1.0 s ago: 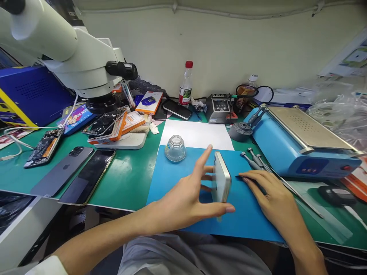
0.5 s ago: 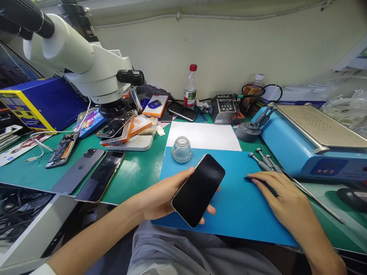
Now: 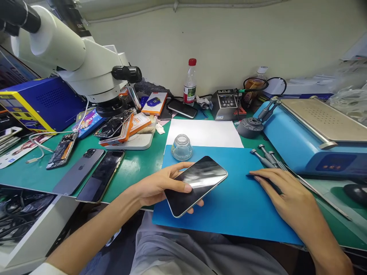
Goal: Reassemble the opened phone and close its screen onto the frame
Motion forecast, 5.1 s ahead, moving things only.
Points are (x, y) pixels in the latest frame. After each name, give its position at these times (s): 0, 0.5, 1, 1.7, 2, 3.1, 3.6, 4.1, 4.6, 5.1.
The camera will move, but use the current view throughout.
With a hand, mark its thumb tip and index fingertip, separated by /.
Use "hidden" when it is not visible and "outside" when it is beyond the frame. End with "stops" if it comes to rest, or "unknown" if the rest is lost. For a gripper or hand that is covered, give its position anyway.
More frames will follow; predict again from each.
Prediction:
pale green smartphone with black screen: (196, 186) (182, 185) (184, 181) (161, 173) (166, 178) (170, 180) stops
thin black pry blade: (254, 177) (254, 177) (255, 177) (252, 175) (252, 176) (213, 174) stops
left hand: (194, 189)/(202, 165) (178, 171)/(200, 177) (179, 166)/(201, 176) (149, 154)/(175, 159) (156, 155)/(183, 168) (161, 157)/(188, 172) stops
right hand: (259, 179)/(250, 174) (261, 178)/(250, 173) (261, 178)/(251, 174) (260, 177)/(251, 172) (258, 178)/(249, 173) (216, 174)/(210, 170) (216, 176)/(212, 168) (214, 177)/(212, 165) (214, 178)/(212, 171) (214, 178)/(211, 171)

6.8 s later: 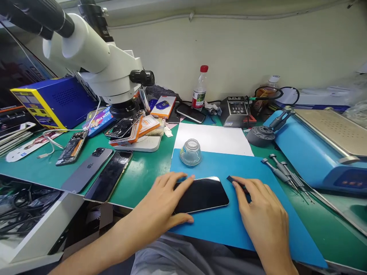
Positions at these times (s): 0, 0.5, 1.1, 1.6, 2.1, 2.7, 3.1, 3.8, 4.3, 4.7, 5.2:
pale green smartphone with black screen: (200, 195) (207, 194) (201, 191) (200, 190) (197, 187) (194, 186) (196, 187) (200, 191) stops
thin black pry blade: (233, 181) (226, 177) (191, 176) (191, 176) (190, 175) (191, 176) (192, 177) (195, 176) hidden hidden hidden
left hand: (191, 218)/(196, 178) (193, 210)/(194, 169) (195, 216)/(185, 169) (195, 216)/(185, 167) (196, 213)/(186, 166) (195, 208)/(185, 165) (196, 211)/(186, 165) (195, 218)/(190, 170) (194, 211)/(189, 176) stops
right hand: (236, 184)/(233, 180) (228, 177)/(225, 175) (195, 175)/(190, 176) (196, 176)/(190, 176) (194, 176)/(190, 174) (197, 180)/(191, 175) (200, 181)/(190, 177) (195, 177)/(190, 173) (197, 177)/(192, 176) (195, 175)/(189, 175) (196, 178)/(190, 175)

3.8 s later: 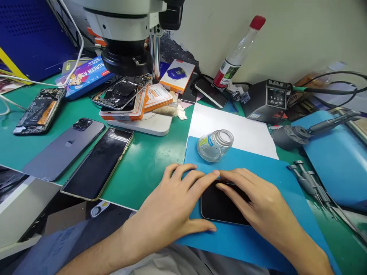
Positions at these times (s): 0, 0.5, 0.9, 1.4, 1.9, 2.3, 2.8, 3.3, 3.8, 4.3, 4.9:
pale green smartphone with black screen: (231, 203) (228, 201) (227, 201) (228, 202) (229, 201) (230, 201) (230, 202) (232, 203) (234, 205) (234, 206) (240, 216)
thin black pry blade: (222, 181) hidden hidden hidden hidden hidden hidden (215, 179) (216, 179) (218, 181) (269, 186)
left hand: (218, 233)/(218, 173) (217, 224)/(214, 179) (216, 222)/(213, 177) (215, 221)/(213, 178) (213, 222)/(213, 176) (214, 221)/(214, 175) (214, 223)/(213, 177) (215, 222)/(214, 174) (210, 217)/(215, 168) (209, 217)/(216, 168) (208, 223)/(228, 181)
right hand: (222, 183)/(215, 176) (223, 181)/(216, 179) (220, 179)/(213, 178) (221, 181)/(214, 177) (219, 177)/(210, 178) (219, 175)/(209, 178) (220, 179)/(211, 178) (216, 175)/(211, 180) (222, 173)/(216, 180) (223, 176)/(216, 179) (277, 186)/(266, 182)

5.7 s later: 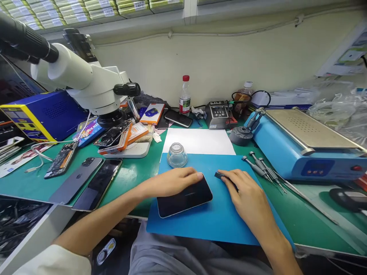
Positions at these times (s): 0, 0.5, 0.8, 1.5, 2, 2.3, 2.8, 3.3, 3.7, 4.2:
thin black pry blade: (221, 176) (209, 180) (191, 179) (191, 181) (190, 180) (191, 181) (191, 179) (213, 172) (219, 178) (218, 177)
right hand: (223, 177)/(218, 172) (212, 176)/(208, 177) (195, 176)/(190, 178) (197, 181)/(192, 178) (196, 181)/(191, 179) (194, 177)/(190, 181) (189, 176)/(190, 183) (213, 170)/(208, 169) (221, 180)/(217, 173) (220, 180)/(216, 176)

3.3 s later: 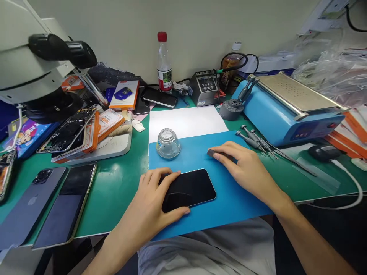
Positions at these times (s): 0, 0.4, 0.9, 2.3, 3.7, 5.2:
pale green smartphone with black screen: (187, 190) (187, 192) (188, 194) (180, 188) (174, 188) (180, 190)
thin black pry blade: (213, 154) (220, 159) (219, 159) (164, 174) (157, 174) (160, 175)
left hand: (182, 203)/(181, 173) (182, 204)/(179, 171) (191, 211)/(177, 162) (172, 216)/(155, 178) (172, 214)/(152, 177) (168, 211)/(153, 174)
right hand: (214, 152)/(206, 152) (222, 161)/(216, 154) (222, 162)/(216, 157) (170, 174)/(167, 175) (155, 170)/(158, 177) (163, 171)/(161, 175)

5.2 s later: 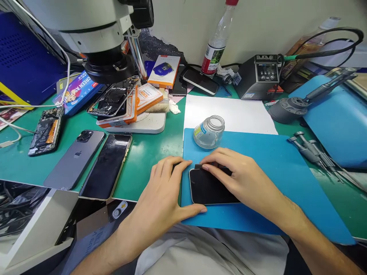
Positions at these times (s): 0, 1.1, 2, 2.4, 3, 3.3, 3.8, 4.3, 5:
pale green smartphone with black screen: (220, 187) (220, 188) (220, 186) (216, 184) (209, 182) (209, 181) (211, 181) stops
left hand: (200, 203)/(192, 163) (202, 203)/(192, 171) (205, 207)/(191, 169) (206, 209)/(189, 166) (205, 206)/(186, 168) stops
right hand: (206, 163)/(201, 166) (202, 160)/(197, 167) (200, 160)/(200, 166) (197, 159)/(200, 164) (195, 161)/(201, 163) (193, 160)/(196, 159) (196, 160)/(199, 163) stops

